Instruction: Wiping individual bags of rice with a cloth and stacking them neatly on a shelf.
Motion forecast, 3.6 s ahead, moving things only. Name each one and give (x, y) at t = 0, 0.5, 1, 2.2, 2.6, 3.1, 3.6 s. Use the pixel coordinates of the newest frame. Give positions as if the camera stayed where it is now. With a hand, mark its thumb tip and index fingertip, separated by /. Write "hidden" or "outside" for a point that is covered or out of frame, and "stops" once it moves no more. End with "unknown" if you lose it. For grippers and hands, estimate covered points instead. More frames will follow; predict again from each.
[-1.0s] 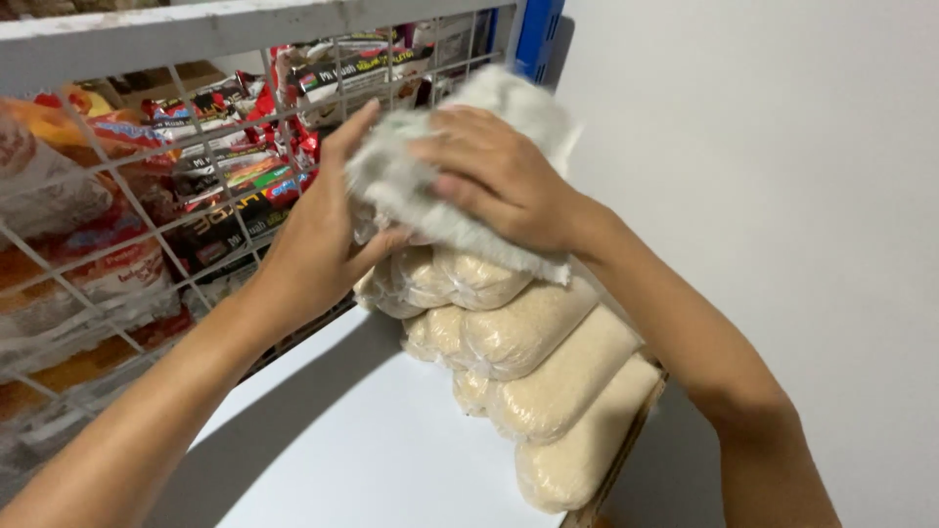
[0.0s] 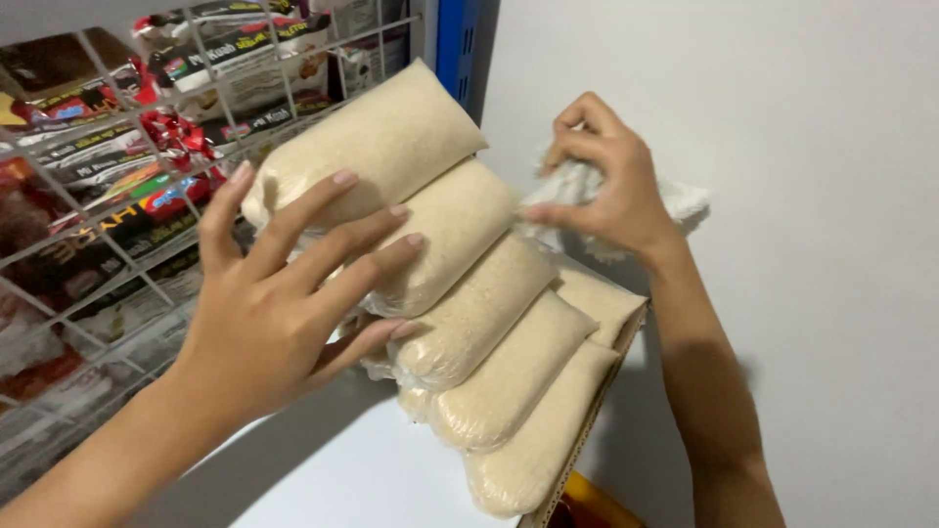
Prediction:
pale green fluffy cloth: (594, 201) (541, 207) (542, 208) (499, 235) (457, 247) (512, 185) (560, 301)
left hand: (419, 320)/(410, 243) (418, 303)/(412, 250) (419, 302)/(411, 249) (420, 301)/(410, 252) (429, 305)/(381, 230) (380, 337)/(368, 205) (396, 387)/(418, 225)
right hand: (522, 214)/(549, 177) (484, 248)/(512, 185) (494, 242)/(500, 185) (531, 223)/(522, 196) (437, 268)/(404, 249) (513, 239)/(498, 240) (525, 379)/(525, 402)

